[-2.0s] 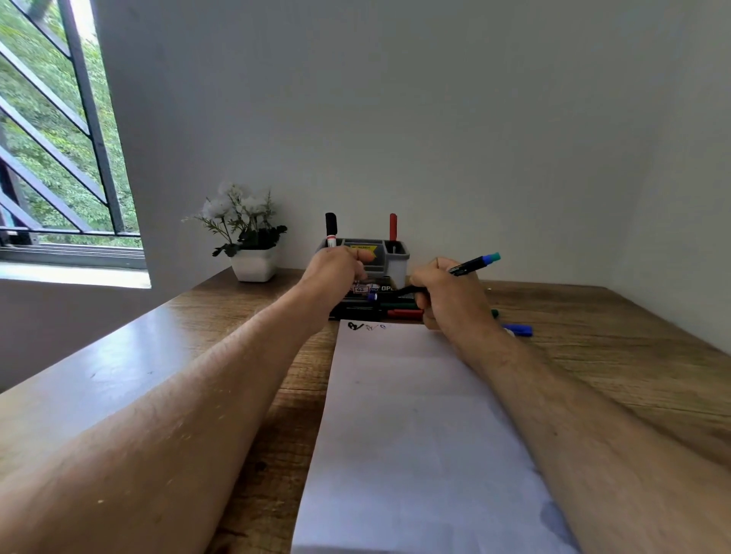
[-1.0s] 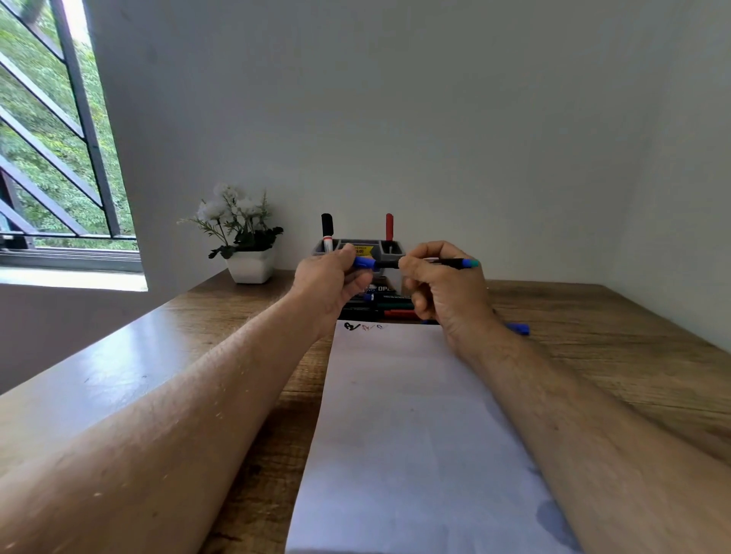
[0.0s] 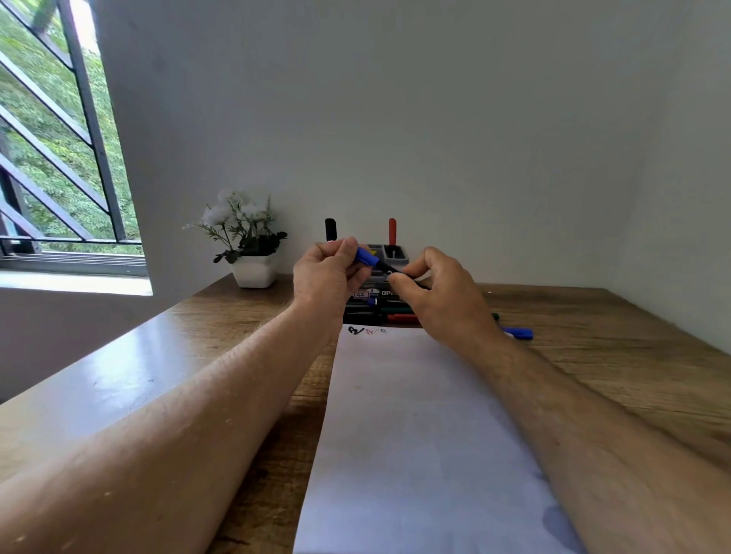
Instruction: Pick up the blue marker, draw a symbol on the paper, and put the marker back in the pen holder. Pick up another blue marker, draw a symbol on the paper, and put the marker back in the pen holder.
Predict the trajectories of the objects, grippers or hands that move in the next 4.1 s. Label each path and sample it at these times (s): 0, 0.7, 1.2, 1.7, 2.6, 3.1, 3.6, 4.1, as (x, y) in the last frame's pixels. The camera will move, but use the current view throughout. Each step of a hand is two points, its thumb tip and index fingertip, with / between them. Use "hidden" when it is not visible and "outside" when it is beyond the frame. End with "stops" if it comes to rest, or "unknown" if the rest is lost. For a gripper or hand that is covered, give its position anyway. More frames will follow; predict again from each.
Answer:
blue marker with teal end: (394, 271) (391, 266) (394, 199) (395, 232) (397, 248) stops
blue marker with light blue end: (508, 332) (508, 332) (508, 332) (508, 332) hidden hidden (410, 272) (438, 254)
blue marker cap: (365, 257) (366, 238) (394, 169) (395, 221) (398, 242) stops
blue marker cap: (519, 334) (519, 334) (519, 334) (519, 334) hidden hidden hidden (404, 279)
left hand: (351, 241)/(348, 244) (392, 254)/(357, 220) (395, 192)/(398, 142) (397, 239)/(397, 197) (388, 266)/(393, 251) (395, 293)/(399, 283) (389, 280)/(395, 269) (406, 289)/(404, 277)
right hand: (394, 270)/(406, 275) (409, 253)/(410, 287) (416, 260)/(412, 295) (386, 263)/(411, 300) (442, 278)/(433, 277) (428, 322)/(431, 307) (412, 275)/(408, 267) (468, 240)/(462, 222)

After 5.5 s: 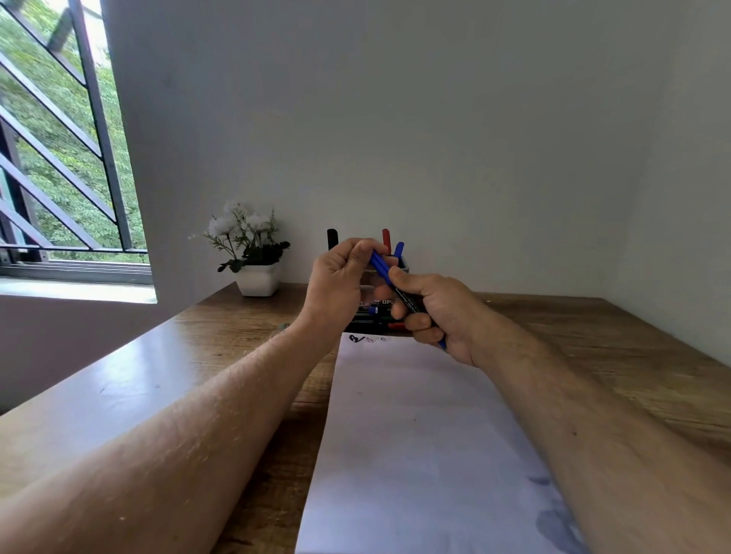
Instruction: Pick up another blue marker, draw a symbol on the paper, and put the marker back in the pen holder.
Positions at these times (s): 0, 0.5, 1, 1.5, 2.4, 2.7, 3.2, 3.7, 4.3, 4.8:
blue marker with light blue end: (404, 297) (415, 309) (429, 311) (433, 282) (433, 306) (429, 306) (429, 306) (433, 303) (451, 285) (439, 285)
blue marker cap: (380, 266) (358, 246) (370, 310) hidden hidden hidden hidden hidden (359, 314) (353, 286)
left hand: (365, 244)/(384, 253) (334, 228)/(354, 232) (360, 267)/(377, 272) (381, 335)/(387, 332) (392, 352)/(401, 337) (386, 348)/(400, 335) (387, 349)/(401, 334) (388, 349)/(402, 336) (365, 305)/(381, 285) (350, 284)/(354, 261)
right hand: (390, 271)/(378, 297) (409, 258)/(381, 309) (429, 290)/(405, 281) (410, 299)/(406, 306) (403, 315)/(406, 331) (401, 315)/(404, 330) (399, 315)/(403, 329) (405, 312)/(411, 321) (420, 295)/(415, 305) (425, 277)/(414, 282)

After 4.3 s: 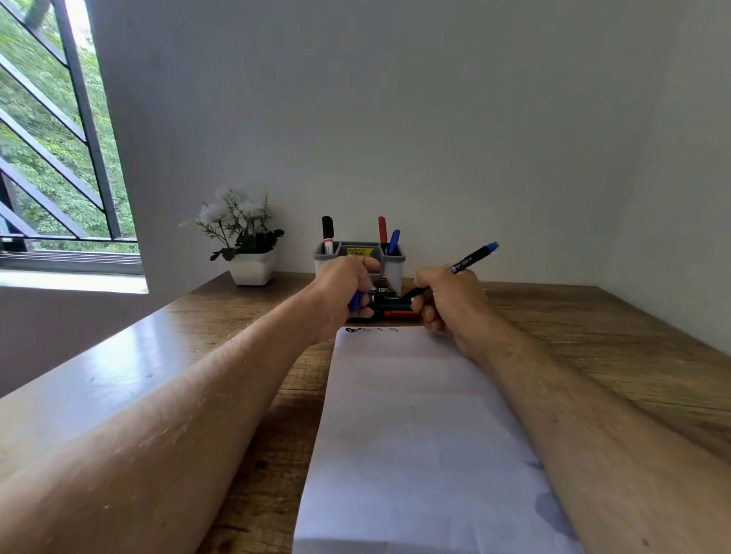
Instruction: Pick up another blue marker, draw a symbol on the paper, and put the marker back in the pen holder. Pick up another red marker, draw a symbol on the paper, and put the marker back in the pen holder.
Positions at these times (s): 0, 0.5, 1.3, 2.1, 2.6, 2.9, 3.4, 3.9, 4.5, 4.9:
blue marker with light blue end: (449, 272) (437, 271) (403, 268) (393, 273) (400, 275) (390, 286) (359, 212) (382, 224) (394, 239) (394, 239)
blue marker cap: (355, 302) (350, 274) (354, 269) (361, 261) (374, 261) (363, 255) (341, 181) (380, 213) (397, 232) hidden
left hand: (362, 293)/(378, 272) (346, 271)/(350, 249) (348, 259)/(349, 254) (349, 243)/(344, 249) (367, 247)/(355, 243) (385, 273)/(354, 245) (362, 200)/(333, 159) (390, 228)/(381, 199) (400, 284)/(385, 284) (390, 355)/(387, 341)
right hand: (417, 282)/(412, 292) (423, 263)/(411, 269) (397, 272)/(395, 260) (397, 272)/(399, 272) (415, 271)/(413, 283) (396, 277)/(395, 293) (401, 274)/(400, 298) (399, 286)/(399, 304) (410, 331)/(408, 328) (429, 329)/(426, 321)

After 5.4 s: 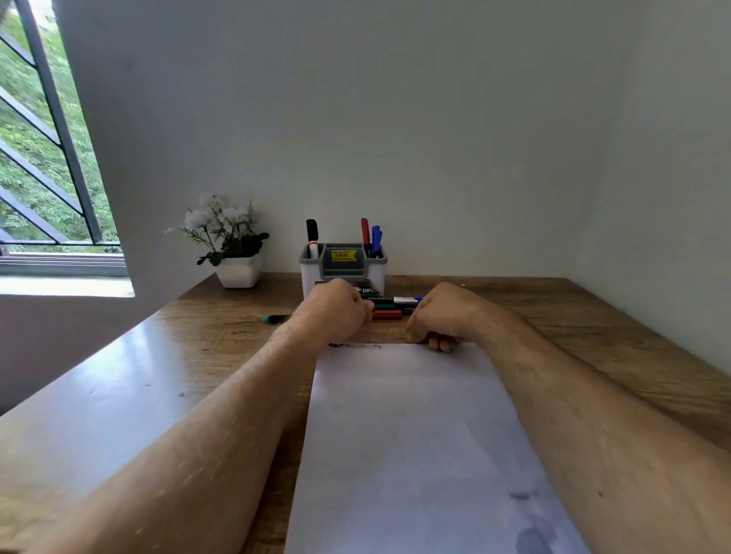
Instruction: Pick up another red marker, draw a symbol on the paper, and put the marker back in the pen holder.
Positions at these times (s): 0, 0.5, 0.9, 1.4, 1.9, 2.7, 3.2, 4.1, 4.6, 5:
red marker with teal end: (402, 314) (402, 314) (402, 314) (391, 329) (395, 308) (413, 282) (394, 287) (428, 310) (429, 327) (433, 318)
red marker cap: (387, 314) (387, 314) (387, 314) (376, 321) (381, 298) (408, 233) (374, 255) (353, 249) (359, 280) (364, 304)
white sheet of paper: (413, 444) (400, 437) stops
left hand: (372, 303)/(362, 316) (356, 275)/(357, 286) (348, 274)/(356, 287) (343, 277)/(350, 287) (374, 299)/(381, 287) (368, 227)/(359, 213) (364, 237)/(376, 247) (333, 229)/(350, 230) (375, 352)/(380, 338) (369, 351)/(386, 340)
right hand: (417, 337)/(416, 327) (418, 310)/(409, 301) (391, 314)/(391, 306) (383, 323)/(391, 314) (390, 293)/(393, 296) (412, 243)/(384, 251) (382, 253)/(373, 282) (397, 260)/(383, 297) (411, 296)/(389, 298) (397, 301)/(389, 321)

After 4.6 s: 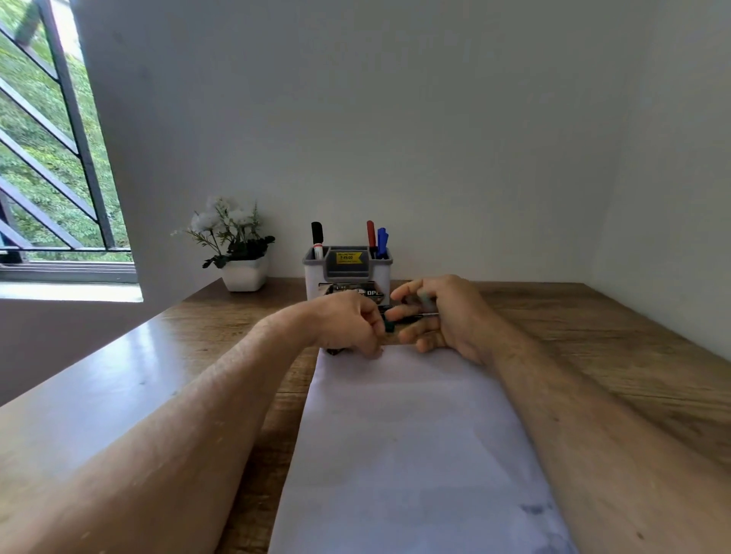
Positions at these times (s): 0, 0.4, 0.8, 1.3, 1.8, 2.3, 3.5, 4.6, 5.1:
red marker with teal end: (427, 314) (435, 300) (431, 301) (426, 302) (426, 301) (428, 300) (422, 268) (382, 275) (389, 269)
red marker cap: (359, 275) (364, 300) (370, 325) (371, 324) (371, 324) (372, 323) (355, 268) (346, 258) (356, 252)
left hand: (378, 354)/(382, 339) (371, 353)/(389, 342) (380, 356)/(391, 345) (377, 354)/(393, 343) (376, 354)/(393, 344) (378, 355)/(395, 344) (345, 255)/(352, 255) (331, 242)/(330, 246) (339, 242)/(339, 242)
right hand: (415, 296)/(392, 297) (400, 300)/(392, 321) (397, 324)/(411, 325) (390, 325)/(402, 330) (392, 325)/(404, 330) (395, 323)/(408, 328) (414, 257)/(410, 265) (385, 277)/(376, 263) (391, 258)/(384, 273)

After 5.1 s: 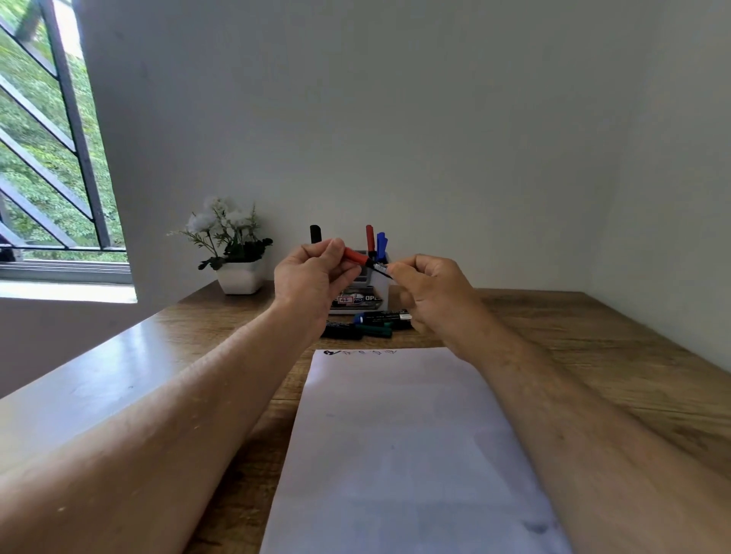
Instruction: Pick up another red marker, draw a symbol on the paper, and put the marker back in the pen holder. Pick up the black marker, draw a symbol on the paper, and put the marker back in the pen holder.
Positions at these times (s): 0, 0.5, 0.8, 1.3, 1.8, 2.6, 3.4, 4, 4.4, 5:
red marker with teal end: (388, 274) (366, 261) (291, 204) (317, 236) (318, 238) (320, 244) stops
black marker with teal end: (330, 332) (330, 332) (330, 332) (330, 332) (330, 332) (343, 336) (391, 277) (396, 264) (398, 258) (441, 303)
red marker cap: (355, 256) (338, 229) (273, 178) (318, 230) (319, 235) (322, 245) stops
left hand: (338, 246)/(337, 246) (358, 244)/(328, 213) (292, 196)/(261, 159) (322, 243)/(316, 206) (340, 248)/(360, 243) (344, 332)/(349, 319) (375, 240)/(380, 240) (361, 240)/(371, 242) (358, 232)/(369, 233) (382, 320)/(379, 323)
right hand: (390, 262)/(384, 277) (397, 266)/(383, 284) (380, 290)/(385, 298) (379, 294)/(387, 303) (389, 299)/(393, 305) (385, 297)/(385, 306) (384, 254)/(381, 263) (384, 261)/(379, 257) (376, 250)/(389, 282) (428, 281)/(419, 266)

